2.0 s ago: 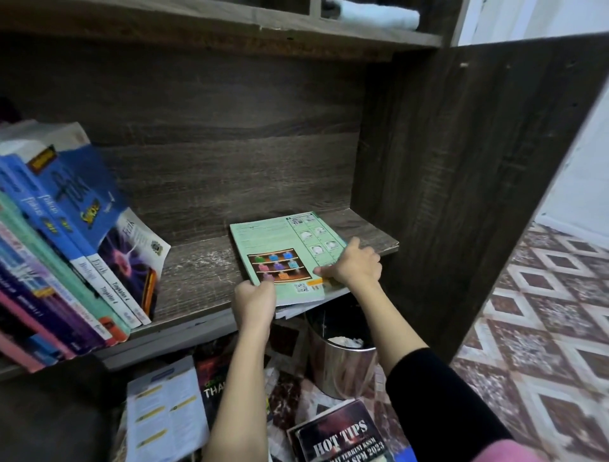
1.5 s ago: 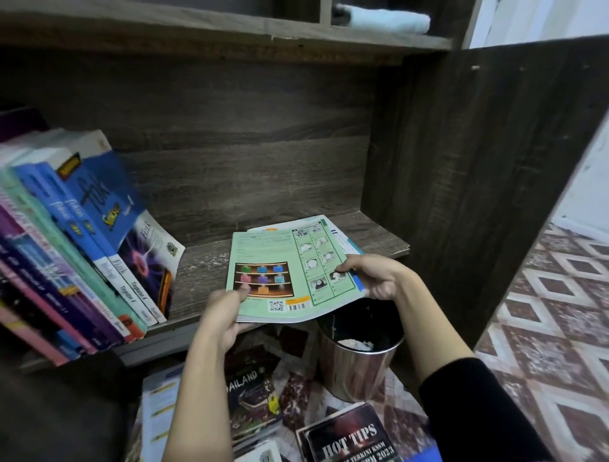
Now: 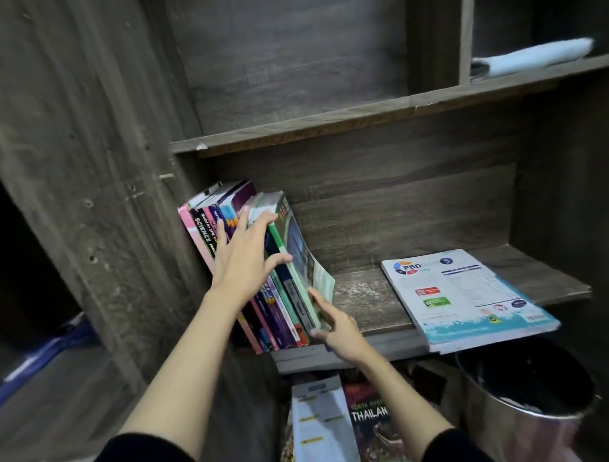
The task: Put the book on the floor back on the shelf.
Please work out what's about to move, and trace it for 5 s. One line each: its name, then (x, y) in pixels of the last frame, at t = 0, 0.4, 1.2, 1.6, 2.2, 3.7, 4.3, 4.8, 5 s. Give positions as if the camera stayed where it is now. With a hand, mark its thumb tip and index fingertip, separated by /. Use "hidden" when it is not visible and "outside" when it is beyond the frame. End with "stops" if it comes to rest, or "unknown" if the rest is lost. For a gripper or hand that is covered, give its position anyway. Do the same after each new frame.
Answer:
light green textbook: (300, 259) (304, 261) (314, 276) stops
white and turquoise PBD Plus book: (463, 296) (463, 296) (463, 296) (463, 296) (456, 295) (338, 232) (308, 255) stops
left hand: (294, 249)/(273, 208) (295, 246)/(274, 204) (298, 251)/(272, 202) (394, 294)/(389, 279) (427, 328)/(415, 333) (333, 213)/(278, 182) (310, 254)/(279, 208) (310, 268)/(282, 210) (307, 265)/(280, 211)
right hand: (313, 333)/(304, 286) (335, 342)/(321, 311) (343, 322)/(335, 300) (480, 294)/(481, 289) (506, 319)/(539, 314) (356, 305)/(353, 254) (326, 326)/(316, 279) (334, 349)/(323, 302) (334, 341)/(321, 301)

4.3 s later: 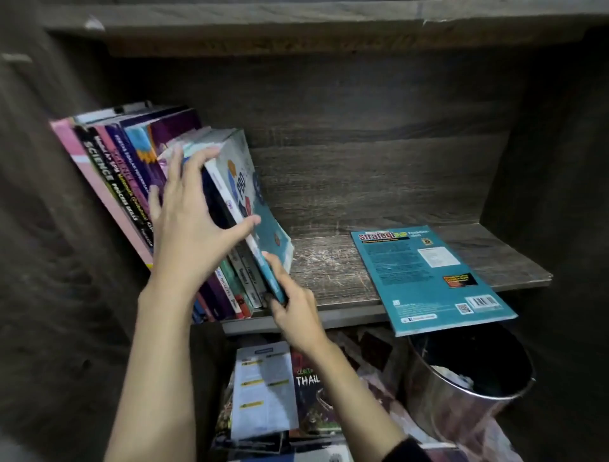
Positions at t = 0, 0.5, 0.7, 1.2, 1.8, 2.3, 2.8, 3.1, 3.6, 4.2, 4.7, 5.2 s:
white and turquoise PBD Plus book: (255, 214) (256, 220) (253, 217) (257, 217) (247, 237) stops
teal Strategi book: (428, 276) (428, 276) (428, 276) (428, 276) (428, 276) (421, 277) (433, 287) (435, 297) (439, 251) (308, 186) (258, 209) (258, 218)
left hand: (257, 213)/(216, 143) (256, 231)/(222, 148) (253, 226)/(220, 149) (249, 220)/(215, 148) (347, 266)/(349, 230) (377, 329)/(380, 321) (380, 296)/(393, 315) (394, 304)/(395, 318) (381, 292)/(385, 282) (333, 122)/(265, 51) (264, 210)/(225, 133) (263, 218)/(225, 138)
right hand: (273, 299)/(265, 245) (280, 324)/(273, 270) (282, 314)/(272, 269) (284, 309)/(278, 269) (398, 287)/(392, 262) (489, 304)/(507, 309) (483, 339)/(495, 341) (480, 309)/(468, 321) (481, 294)/(470, 271) (324, 255)/(328, 223) (267, 290)/(269, 241) (286, 319)/(276, 272)

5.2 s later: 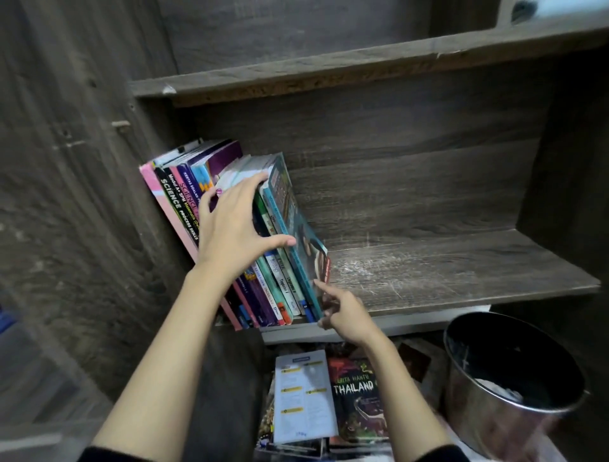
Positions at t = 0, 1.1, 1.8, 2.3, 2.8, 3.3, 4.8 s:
teal Strategi book: (297, 233) (301, 234) (297, 236) (275, 246) stops
blue Fokus Biologi book: (279, 281) (279, 281) (279, 281) (279, 281) (279, 281) (264, 237) (280, 314)
left hand: (301, 234)/(268, 168) (296, 222)/(265, 170) (269, 224)/(248, 168) (236, 207)/(229, 180) (237, 217)/(235, 195) (251, 209)/(238, 197) (251, 302)/(243, 280)
right hand: (323, 325)/(312, 282) (318, 309)/(317, 283) (309, 282)/(310, 256) (261, 214)/(256, 163) (264, 215)/(255, 176) (263, 214)/(256, 176) (313, 269)/(309, 236)

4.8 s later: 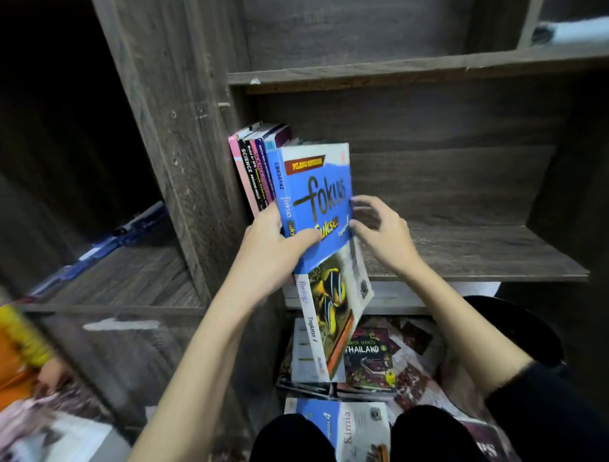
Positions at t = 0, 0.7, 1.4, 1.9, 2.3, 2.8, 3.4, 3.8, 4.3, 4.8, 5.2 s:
blue Fokus Biologi book: (324, 252) (360, 200) (337, 200) (335, 203) (335, 204) (333, 204) (332, 209) (332, 209) (332, 209) (332, 205) (331, 203)
blue Fokus Fizik book: (299, 180) (299, 180) (299, 180) (299, 180) (299, 180) (299, 180) (299, 180) (306, 210) (302, 197) (304, 221) (299, 231)
left hand: (318, 227)/(318, 209) (361, 194)/(359, 182) (340, 203)/(302, 187) (334, 210)/(304, 181) (330, 221)/(304, 183) (302, 198)/(299, 181) (295, 178)/(288, 155) (299, 178)/(290, 160) (300, 180)/(295, 173) (310, 213)/(283, 190) (300, 234)/(281, 204)
right hand: (349, 225)/(348, 201) (350, 266)/(364, 218) (338, 269)/(344, 228) (323, 262)/(332, 223) (336, 271)/(335, 230) (336, 265)/(335, 226) (305, 186)/(322, 159) (305, 186)/(322, 161) (306, 189)/(326, 162) (309, 204)/(327, 165) (311, 221)/(333, 182)

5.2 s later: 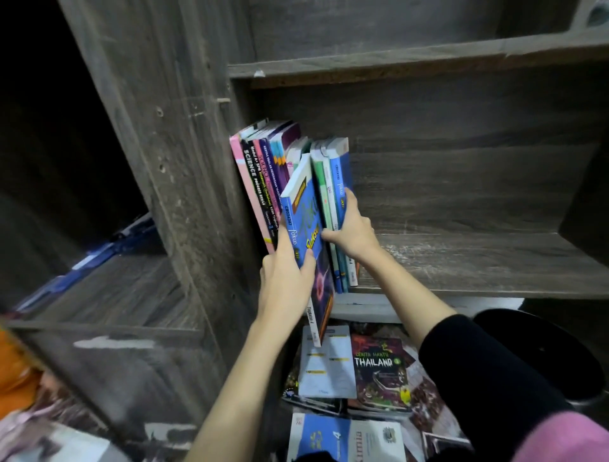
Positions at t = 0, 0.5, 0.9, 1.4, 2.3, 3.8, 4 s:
blue Fokus Biologi book: (344, 210) (339, 214) (337, 215) stops
blue Fokus Fizik book: (308, 243) (250, 261) (258, 249) (339, 220) (352, 209) (347, 212) (347, 211)
left hand: (310, 248)/(289, 212) (245, 269)/(225, 211) (249, 261)/(235, 209) (327, 220)/(327, 184) (356, 215)/(326, 188) (328, 217)/(310, 211) (332, 226)/(309, 212)
right hand: (322, 230)/(347, 186) (321, 233)/(340, 193) (308, 233)/(338, 192) (369, 242)/(368, 219) (352, 287)/(351, 245) (341, 278)/(346, 232) (342, 275)/(347, 228)

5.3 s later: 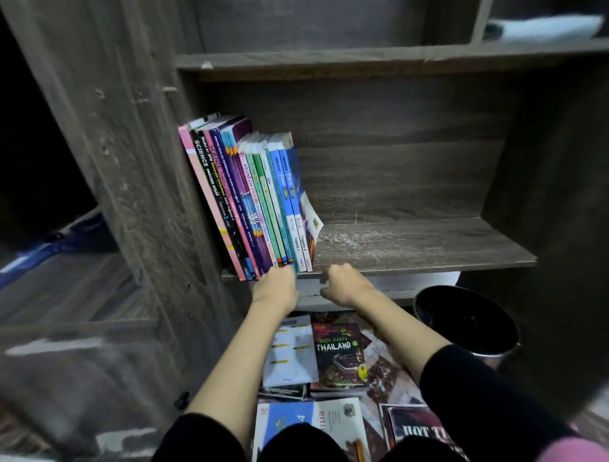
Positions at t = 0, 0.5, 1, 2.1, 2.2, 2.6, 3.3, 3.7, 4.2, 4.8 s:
stack of Fokus books with Kimia cover: (312, 427) (312, 427) outside (313, 449) (317, 429) (354, 338) (435, 227) (406, 265) (401, 268) (436, 221)
left hand: (287, 283)/(288, 277) (297, 337)/(294, 333) (278, 423)/(269, 432) (268, 392)/(260, 408) (268, 377)/(261, 391) (297, 289)/(287, 297) (418, 246)/(446, 263) (403, 272)/(404, 278) (403, 278)/(403, 280) (379, 245)/(390, 256)
right hand: (325, 288)/(327, 279) (334, 344)/(336, 344) (343, 424)/(366, 409) (341, 400)/(349, 402) (344, 388)/(350, 386) (400, 310)/(403, 302) (519, 218)/(495, 233) (453, 255)/(434, 269) (451, 276)/(500, 257) (456, 229)/(476, 213)

